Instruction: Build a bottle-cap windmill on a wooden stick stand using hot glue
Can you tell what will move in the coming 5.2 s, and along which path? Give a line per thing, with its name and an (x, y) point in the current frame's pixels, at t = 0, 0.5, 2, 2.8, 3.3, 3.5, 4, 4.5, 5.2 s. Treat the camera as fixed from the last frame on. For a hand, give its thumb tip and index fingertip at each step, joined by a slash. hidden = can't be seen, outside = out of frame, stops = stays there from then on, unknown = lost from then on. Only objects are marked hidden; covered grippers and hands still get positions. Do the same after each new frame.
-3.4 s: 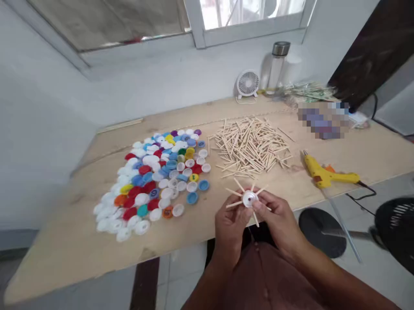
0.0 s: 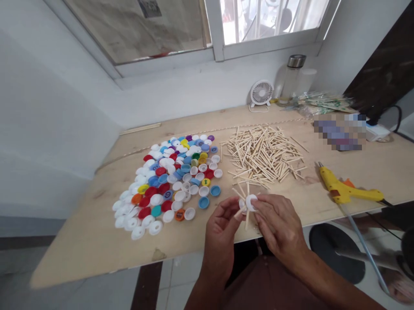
white bottle-cap hub with wooden spokes: (248, 204) (243, 206) (207, 216) (247, 214) (223, 230) (203, 225) (176, 241) (219, 209) (234, 208)
blue bottle cap: (215, 191) (215, 191) (231, 197) (225, 196) (225, 196) (225, 196) (222, 194) (242, 200) (244, 200)
left hand: (244, 212)/(238, 200) (239, 211)/(235, 201) (201, 212)/(202, 210) (228, 221)/(233, 206) (224, 240)/(224, 226) (202, 231)/(201, 221) (172, 247)/(173, 238) (214, 214)/(215, 207) (236, 213)/(229, 206)
right hand: (261, 217)/(251, 203) (258, 218)/(250, 207) (237, 200)/(230, 194) (249, 219)/(248, 213) (224, 236)/(231, 232) (230, 209)/(225, 205) (222, 198)/(220, 195) (248, 206)/(244, 196) (349, 194)/(337, 180)

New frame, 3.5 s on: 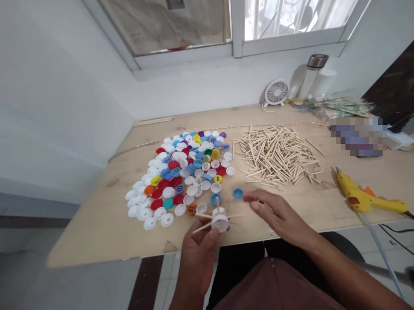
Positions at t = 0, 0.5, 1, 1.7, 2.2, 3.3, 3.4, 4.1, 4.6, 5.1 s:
white bottle-cap hub with wooden spokes: (220, 220) (193, 234) (236, 206) (250, 207) (245, 204) (248, 211) (248, 210) (246, 210) (240, 211) (235, 215)
yellow hot glue gun: (356, 195) (356, 195) (356, 195) (355, 193) hidden (308, 229) (307, 228) (306, 225) (365, 202) (359, 190)
blue bottle cap: (238, 194) (234, 192) (256, 199) stops
left hand: (220, 227)/(217, 217) (190, 240)/(189, 231) (231, 210)/(231, 203) (253, 211)/(244, 204) (250, 208)/(240, 198) (254, 214)/(243, 203) (254, 215)/(242, 204) (252, 215)/(240, 203) (244, 214)/(233, 205) (235, 219)/(227, 209)
right hand: (248, 207)/(240, 202) (235, 195)/(232, 193) (262, 206)/(258, 195) (367, 202)/(354, 186) unknown

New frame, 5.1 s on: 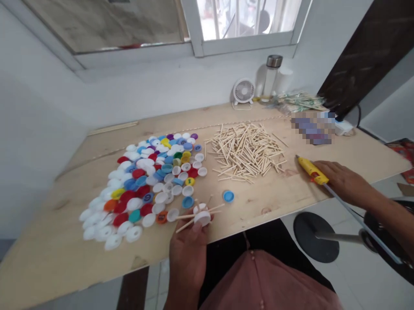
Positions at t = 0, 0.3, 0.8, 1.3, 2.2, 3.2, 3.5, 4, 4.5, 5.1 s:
white bottle-cap hub with wooden spokes: (202, 215) (199, 216) (198, 216) (208, 214) (211, 216) (214, 210) (215, 209) (212, 210) (222, 218) (212, 206)
blue bottle cap: (228, 195) (228, 195) (227, 197) (227, 202) (228, 209) (231, 204) (232, 205) (230, 204) (236, 217) (220, 221)
left hand: (199, 220)/(194, 211) (198, 221)/(194, 211) (199, 221)/(194, 209) (209, 220)/(204, 208) (211, 223)/(208, 209) (208, 209)/(211, 210) (211, 209)/(214, 208) (208, 211)/(209, 210) (224, 229)/(220, 207) (209, 221)/(208, 205)
right hand: (322, 177)/(312, 166) (312, 181)/(302, 168) (229, 201)/(222, 194) (228, 208)/(219, 198) (229, 220)/(218, 209) (231, 209)/(227, 207) (232, 210)/(229, 209) (239, 214)/(229, 195) (227, 226)/(221, 211) (211, 215)/(212, 204)

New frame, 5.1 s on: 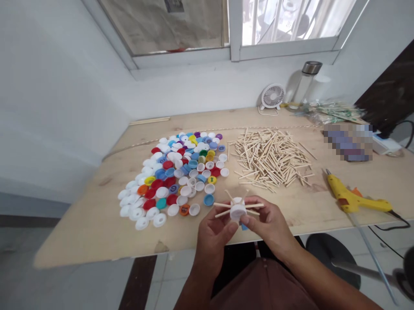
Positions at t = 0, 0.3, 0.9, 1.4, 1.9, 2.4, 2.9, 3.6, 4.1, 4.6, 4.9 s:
white bottle-cap hub with wooden spokes: (238, 209) (211, 223) (183, 214) (197, 206) (206, 209) (223, 213) (231, 204) (242, 210) (241, 210) (240, 208) (239, 211)
yellow hot glue gun: (345, 195) (345, 195) (345, 195) (345, 195) (345, 195) (345, 195) (345, 195) (345, 195) (345, 196) (345, 219) (302, 232)
blue bottle cap: (245, 226) (221, 232) (194, 226) (206, 218) (216, 219) (235, 227) (240, 218) (251, 223) (251, 220) (249, 214) (248, 216)
blue bottle cap: (209, 200) (209, 200) (213, 201) (227, 204) (214, 189) stops
white bottle cap: (195, 209) (195, 209) hidden hidden (231, 193) (259, 206) (257, 208) stops
left hand: (237, 224)/(233, 207) (211, 230)/(206, 219) (182, 215)/(186, 208) (196, 209)/(196, 204) (207, 214)/(204, 209) (226, 221)/(223, 210) (230, 207)/(227, 201) (243, 215)/(236, 204) (245, 215)/(235, 205) (245, 215)/(234, 208) (244, 219)/(233, 206)
right hand: (238, 218)/(237, 207) (238, 214)/(232, 199) (217, 203)/(219, 205) (227, 212)/(225, 210) (238, 202)/(234, 197) (259, 209)/(253, 204) (259, 211)/(252, 207) (379, 215)/(364, 196) (360, 207)/(349, 193) (329, 222)/(318, 207) (283, 238)/(286, 240)

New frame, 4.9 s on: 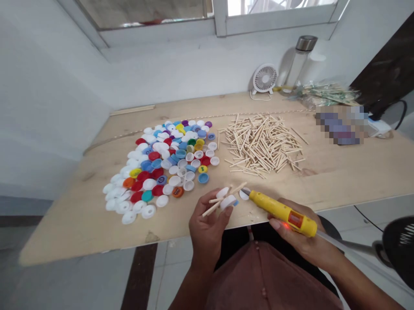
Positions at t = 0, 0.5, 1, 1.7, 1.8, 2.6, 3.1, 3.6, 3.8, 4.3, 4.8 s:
white bottle-cap hub with wooden spokes: (226, 199) (226, 198) (226, 198) (221, 194) (221, 195) (216, 196) (219, 196) (216, 198) (220, 197) (225, 197) (225, 197)
yellow hot glue gun: (289, 216) (283, 213) (284, 210) (323, 198) (327, 190) (342, 176) (333, 178) stops
white bottle cap: (244, 195) (244, 195) (244, 195) (244, 195) (244, 195) (244, 195) (244, 195) (250, 188) (249, 188) (246, 191) (244, 191)
left hand: (231, 206)/(220, 194) (231, 205)/(220, 194) (231, 205)/(219, 193) (223, 201)/(217, 193) (223, 201)/(217, 193) (218, 202)/(215, 195) (221, 203)/(217, 195) (219, 204)/(212, 196) (222, 204)/(215, 194) (226, 204)/(220, 195) (227, 203)/(221, 192)
right hand: (270, 222)/(273, 224) (264, 219)/(276, 228) (266, 216)/(279, 225) (308, 199)/(306, 186) (322, 191)/(315, 179) (335, 185)/(336, 174) (301, 196)/(293, 184) (248, 194)/(246, 185) (250, 195)/(249, 187) (244, 198)/(242, 192) (244, 199)/(243, 196)

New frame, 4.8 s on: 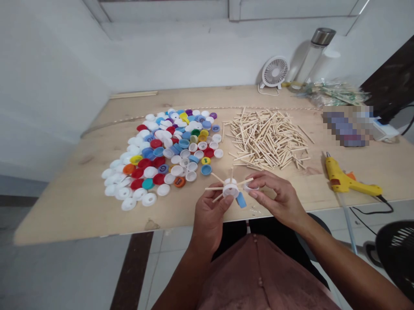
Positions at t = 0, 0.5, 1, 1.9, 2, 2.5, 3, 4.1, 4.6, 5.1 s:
white bottle-cap hub with wooden spokes: (230, 189) (229, 190) (232, 188) (232, 190) (231, 190) (234, 205) (192, 212) (233, 201) (220, 202) (185, 202)
blue bottle cap: (241, 200) (241, 202) (244, 202) (242, 204) (242, 205) (235, 221) (199, 224) (228, 220) (206, 219) (185, 218)
white bottle cap: (250, 185) (250, 188) (252, 188) (251, 191) (252, 191) (251, 212) (214, 213) (248, 218) (230, 215) (204, 213)
left hand: (232, 196)/(225, 185) (232, 195)/(229, 189) (234, 192)/(232, 188) (233, 193)/(232, 189) (232, 193)/(231, 190) (236, 216)/(229, 189) (191, 220)/(191, 205) (233, 210)/(227, 180) (219, 209)/(217, 196) (178, 210)/(188, 201)
right hand: (250, 193)/(249, 190) (251, 198)/(245, 187) (252, 192)/(247, 190) (251, 195)/(245, 192) (251, 200)/(248, 193) (241, 205)/(238, 200) (215, 174)/(214, 168) (237, 208)/(233, 200) (230, 200)/(228, 192) (204, 164)/(205, 163)

